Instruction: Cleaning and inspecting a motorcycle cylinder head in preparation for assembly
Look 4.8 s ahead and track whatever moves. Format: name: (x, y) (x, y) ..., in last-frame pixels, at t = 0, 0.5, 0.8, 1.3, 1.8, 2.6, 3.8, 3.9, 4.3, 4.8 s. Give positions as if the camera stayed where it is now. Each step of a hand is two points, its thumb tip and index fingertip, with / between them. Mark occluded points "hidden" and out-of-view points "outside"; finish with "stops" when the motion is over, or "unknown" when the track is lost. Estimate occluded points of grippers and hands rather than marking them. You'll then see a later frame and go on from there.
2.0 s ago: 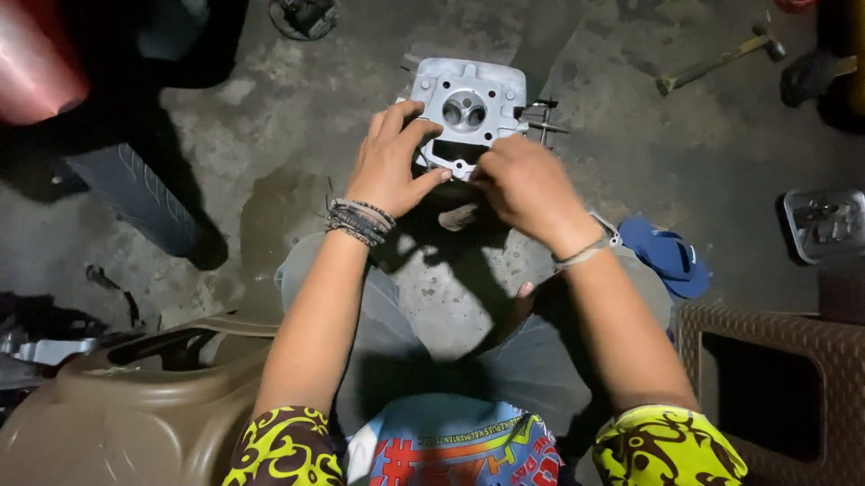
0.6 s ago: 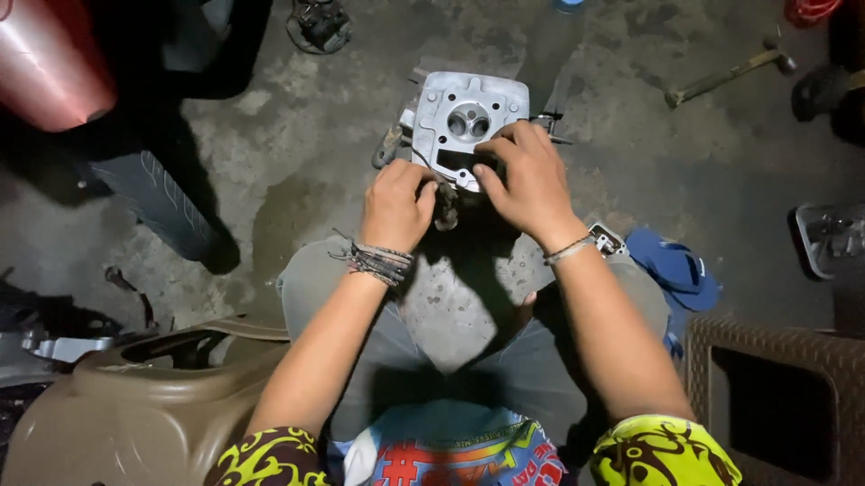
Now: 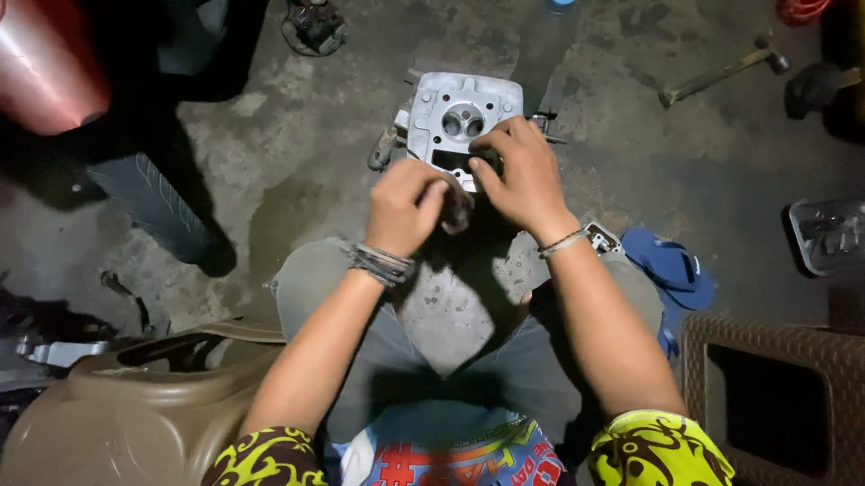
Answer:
small dark scrap of sandpaper: (457, 207) (461, 165) (483, 178) (514, 170) (509, 176) (493, 178) (502, 140) (523, 128) (489, 143) (494, 143)
left hand: (443, 181)/(447, 180) (446, 174)/(447, 160) (452, 179)/(454, 174) (450, 185)/(452, 180) (451, 184)/(449, 180) (451, 185)/(452, 180) (474, 193)/(473, 179) (466, 196)/(474, 178) (473, 197)/(473, 181) (474, 197)/(474, 181)
right hand: (475, 163)/(476, 149) (485, 171)/(478, 159) (496, 182)/(493, 168) (521, 176)/(521, 161) (513, 190)/(517, 174) (497, 192)/(498, 172) (508, 146)/(509, 138) (543, 130)/(536, 128) (496, 149)/(492, 140) (500, 151)/(498, 140)

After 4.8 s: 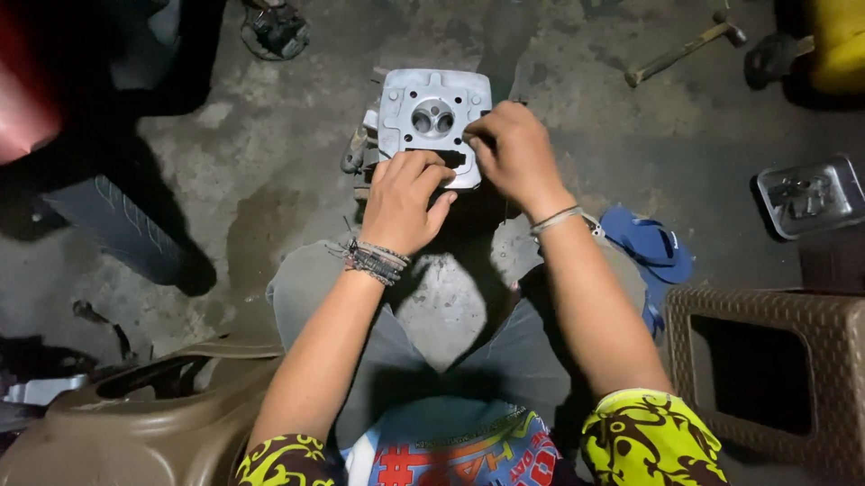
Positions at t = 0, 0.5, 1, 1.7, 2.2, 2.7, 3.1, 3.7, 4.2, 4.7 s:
small dark scrap of sandpaper: (469, 138) (477, 141) (491, 122) (484, 143) (478, 167) (476, 161) (476, 171) (492, 150) (477, 154) (457, 162)
left hand: (453, 193)/(452, 177) (453, 198)/(452, 179) (427, 180)/(402, 138) (421, 176)/(372, 129) (420, 150)/(385, 103) (421, 133)/(411, 80) (413, 133)/(395, 87) (451, 172)/(445, 126) (455, 198)/(450, 126) (459, 199)/(450, 127)
right hand: (475, 145)/(473, 135) (486, 149)/(484, 139) (495, 128)/(494, 123) (489, 147)/(486, 142) (484, 173)/(480, 171) (484, 163)/(483, 154) (486, 177)/(486, 170) (500, 156)/(500, 147) (479, 159)/(484, 152) (460, 167)/(462, 160)

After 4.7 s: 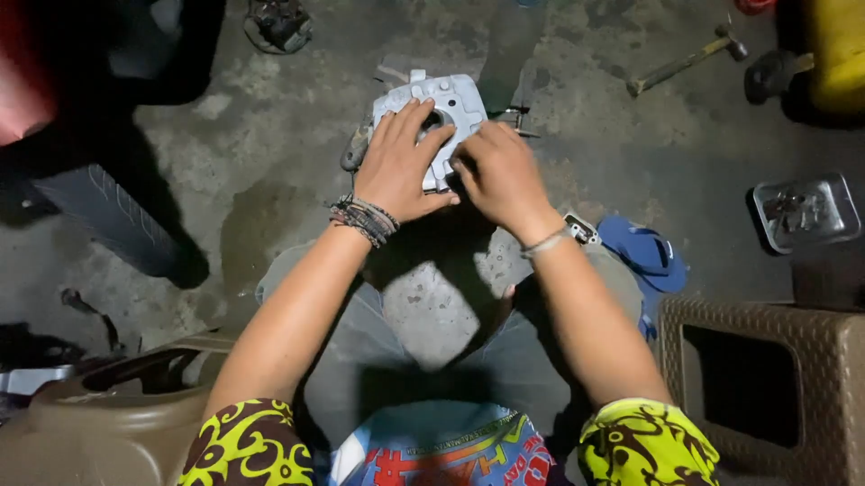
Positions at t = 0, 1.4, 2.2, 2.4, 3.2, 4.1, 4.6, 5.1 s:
small dark scrap of sandpaper: (457, 161) (473, 117) (471, 118) (525, 94) (488, 118) (480, 116) (484, 103) (485, 88)
left hand: (458, 198)/(451, 126) (454, 199)/(448, 126) (449, 192)/(448, 126) (446, 192)/(450, 126) (441, 193)/(452, 128) (446, 194)/(403, 91) stops
right hand: (459, 166)/(461, 159) (478, 126)/(476, 119) (475, 122)/(471, 119) (523, 95)/(520, 86) (495, 119)/(486, 117) (481, 122)/(480, 119) (486, 103)/(484, 99) (485, 92)/(488, 91)

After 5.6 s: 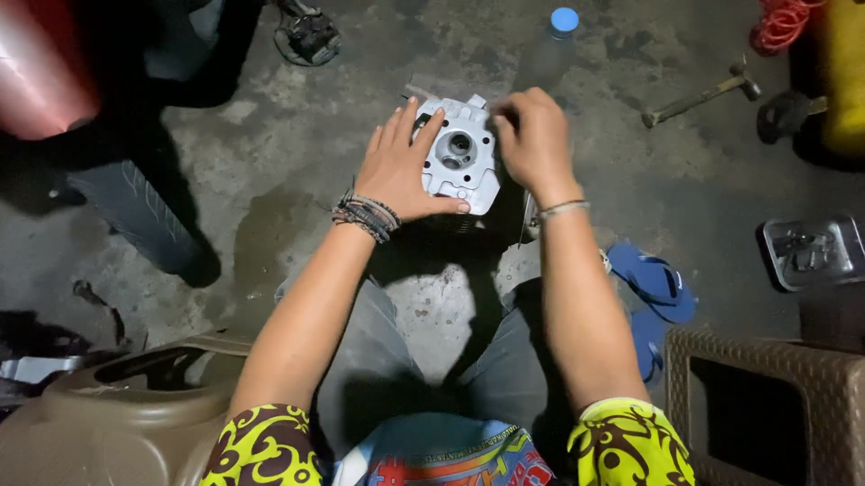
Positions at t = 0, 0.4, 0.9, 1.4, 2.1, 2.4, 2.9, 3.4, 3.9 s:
small dark scrap of sandpaper: (499, 115) (517, 110) (503, 123) (463, 125) (464, 126) (470, 105) (496, 129) (524, 156) (485, 177)
left hand: (469, 207)/(440, 108) (460, 207)/(439, 110) (462, 207)/(438, 106) (462, 207)/(429, 108) (463, 208)/(432, 109) (464, 207)/(436, 107) (467, 205)/(436, 104) (444, 155)/(415, 96) (426, 147)/(418, 103)
right hand: (495, 121)/(497, 117) (517, 120)/(518, 115) (508, 131)/(507, 127) (473, 128)/(474, 121) (471, 129)/(476, 124) (479, 105)/(483, 103) (480, 119)/(480, 116) (534, 161)/(530, 151) (498, 190)/(491, 181)

